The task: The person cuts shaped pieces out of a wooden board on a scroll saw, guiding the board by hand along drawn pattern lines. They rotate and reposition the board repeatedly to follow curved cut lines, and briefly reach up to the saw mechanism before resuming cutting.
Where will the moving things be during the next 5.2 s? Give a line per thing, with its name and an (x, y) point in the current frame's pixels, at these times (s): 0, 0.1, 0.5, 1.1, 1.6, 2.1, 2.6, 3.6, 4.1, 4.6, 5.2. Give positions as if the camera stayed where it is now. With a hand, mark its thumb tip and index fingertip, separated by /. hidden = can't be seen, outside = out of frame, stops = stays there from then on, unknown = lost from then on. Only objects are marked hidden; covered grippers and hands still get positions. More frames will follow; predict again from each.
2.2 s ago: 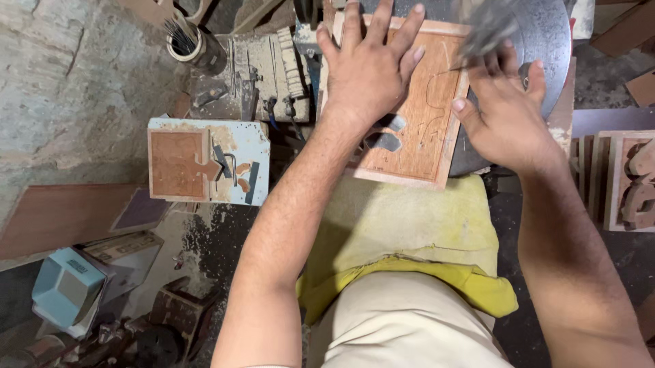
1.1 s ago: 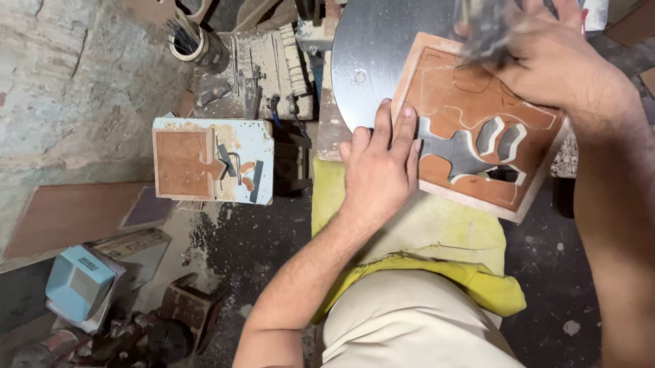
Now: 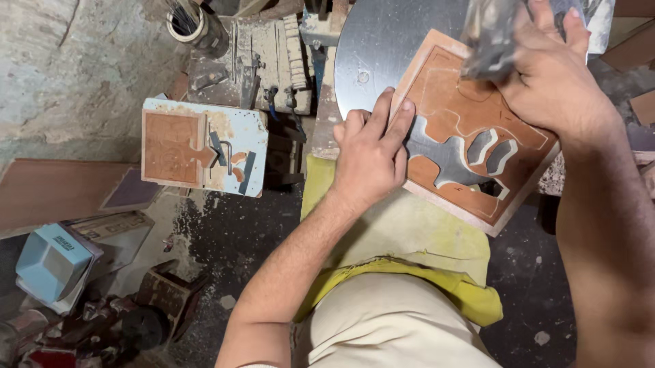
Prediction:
wooden board with pattern cutouts: (479, 131) (478, 129) (478, 126) (472, 121) (465, 116) (450, 113) (436, 108) (425, 101) (425, 99) (423, 94) (420, 84)
left hand: (396, 146)/(410, 103) (396, 145)/(410, 101) (398, 141)/(412, 97) (393, 129)/(413, 90) (383, 113)/(411, 80) (380, 90)/(413, 65) (385, 74)/(417, 48) (443, 197)/(433, 134) (436, 195)/(429, 131) (427, 189)/(424, 126) (412, 176)/(421, 115)
right hand: (494, 69)/(475, 46) (496, 67)/(477, 49) (496, 66)/(482, 44) (499, 64)/(481, 43) (500, 71)/(479, 56) (491, 71)/(476, 38) (488, 76)/(470, 33) (493, 71)/(478, 38) (493, 78)/(479, 51) (498, 78)/(502, 27) (503, 76)/(492, 40)

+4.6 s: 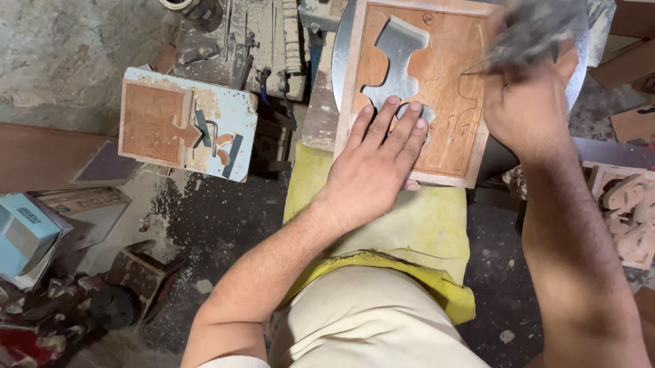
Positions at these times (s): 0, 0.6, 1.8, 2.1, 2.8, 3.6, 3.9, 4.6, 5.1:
wooden board with pattern cutouts: (420, 90) (418, 79) (420, 60) (422, 56) (431, 44) (447, 31) (457, 29) (467, 25) (469, 27)
left hand: (415, 187)/(418, 122) (401, 172)/(416, 111) (384, 146)/(415, 91) (374, 134)/(413, 84) (431, 145)/(423, 91) (411, 124)/(424, 74) (404, 113)/(427, 64) (392, 89)/(431, 48) (390, 83)/(433, 44)
right hand: (495, 81)/(505, 29) (500, 79)/(494, 42) (498, 66)/(493, 45) (500, 75)/(511, 33) (498, 83)/(510, 60) (487, 97)/(527, 66) (485, 106)/(529, 72) (481, 118)/(529, 79) (475, 114)/(525, 83)

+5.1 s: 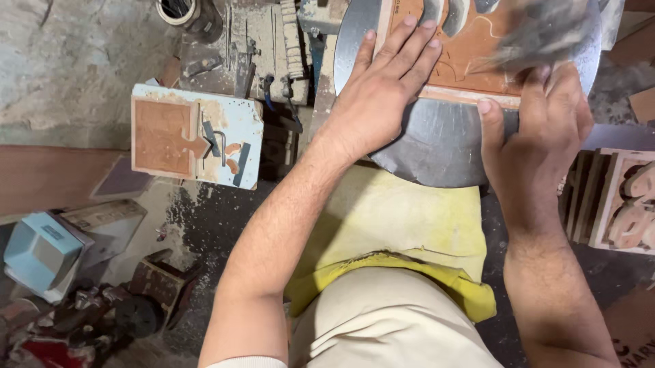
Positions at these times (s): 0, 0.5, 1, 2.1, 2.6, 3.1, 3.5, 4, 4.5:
wooden board with pattern cutouts: (473, 22) (470, 22) (444, 29) (408, 59) (408, 59) (413, 69) (409, 67) (430, 113) (439, 125)
left hand: (395, 85)/(437, 42) (407, 99)/(431, 46) (418, 130)/(419, 67) (442, 169)/(418, 107) (452, 166)/(423, 104) (447, 54)/outside (448, 44)/outside (411, 96)/(404, 42) (424, 147)/(395, 69)
right hand: (484, 110)/(536, 75) (486, 108)/(531, 74) (495, 89)/(512, 55) (492, 65)/(489, 42) (495, 60)/(493, 28) (482, 66)/(486, 37) (485, 88)/(493, 58) (489, 83)/(480, 61) (491, 72)/(473, 52)

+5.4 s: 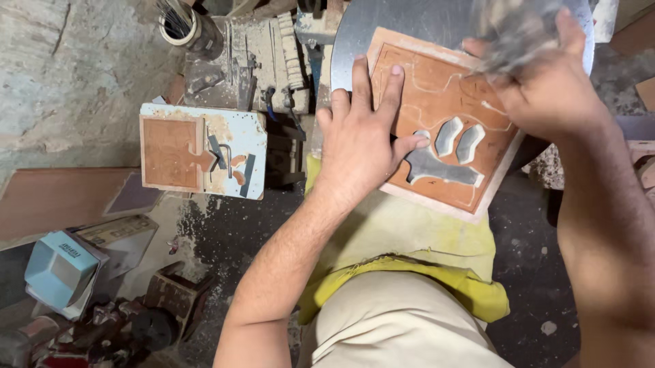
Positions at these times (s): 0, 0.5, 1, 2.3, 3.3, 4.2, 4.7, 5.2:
wooden board with pattern cutouts: (440, 123) (435, 112) (429, 99) (419, 74) (411, 63) (416, 51) stops
left hand: (424, 144)/(396, 67) (415, 140)/(402, 51) (402, 128)/(408, 37) (409, 64)/outside (441, 164)/(432, 88) (441, 149)/(438, 73) (441, 144)/(448, 72) (445, 148)/(448, 78)
right hand: (489, 74)/(469, 60) (494, 77)/(472, 56) (495, 78)/(475, 73) (485, 78)/(467, 50) (484, 84)/(476, 51) (491, 71)/(477, 47) stops

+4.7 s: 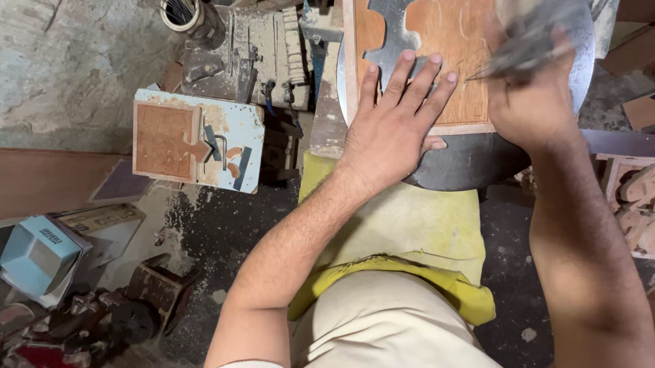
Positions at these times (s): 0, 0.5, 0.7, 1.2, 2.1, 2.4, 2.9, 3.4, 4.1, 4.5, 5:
wooden board with pattern cutouts: (424, 49) (420, 53) (419, 53) (421, 45) (416, 41) (416, 42) (413, 44) (418, 46) (409, 54) stops
left hand: (440, 147)/(451, 76) (443, 151)/(451, 81) (445, 149)/(451, 79) (443, 143)/(449, 73) (374, 84)/(344, 41) (358, 101)/(329, 77) (367, 96)/(351, 99) (379, 94)/(365, 96) (426, 199)/(436, 154) (418, 185)/(451, 127) (390, 179)/(365, 115)
right hand: (496, 75)/(486, 52) (492, 81)/(483, 49) (497, 80)/(487, 51) (502, 75)/(498, 42) (445, 139)/(449, 104) (441, 139)/(449, 102) (437, 134)/(450, 99) (450, 130)/(489, 81) (458, 127)/(486, 90) stops

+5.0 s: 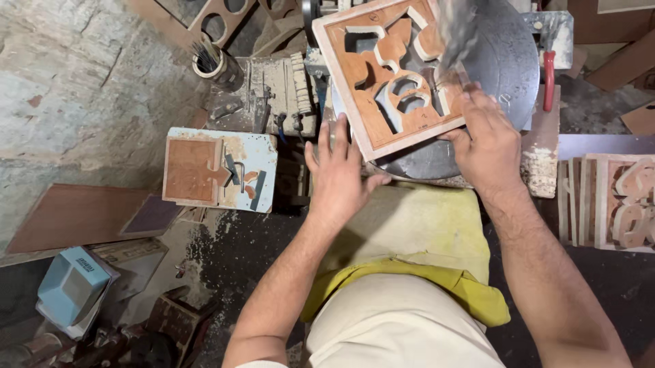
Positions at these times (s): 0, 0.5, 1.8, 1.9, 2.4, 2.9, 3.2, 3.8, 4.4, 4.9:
wooden board with pattern cutouts: (393, 76) (398, 71) (430, 76) (429, 76) (414, 71) (428, 55) (440, 43) (458, 42) (465, 48) (460, 48)
curvy wooden cut-out piece: (375, 67) (367, 67) (241, 174) stops
left hand: (388, 183)/(360, 127) (362, 112)/(345, 96) (248, 184)/(234, 182) (246, 187)/(231, 182) (275, 156)/(265, 148) (419, 124)/(406, 82) (416, 106)/(412, 65) (436, 119)/(418, 61) (433, 114)/(425, 52) (435, 109)/(424, 48)
right hand: (447, 130)/(462, 97) (454, 130)/(468, 95) (477, 128)/(478, 118) (476, 124)/(474, 118) (448, 140)/(479, 108) (463, 118)/(475, 93) (453, 118)/(466, 72) (450, 121)/(474, 81) (444, 115)/(473, 78) (451, 108)/(469, 81)

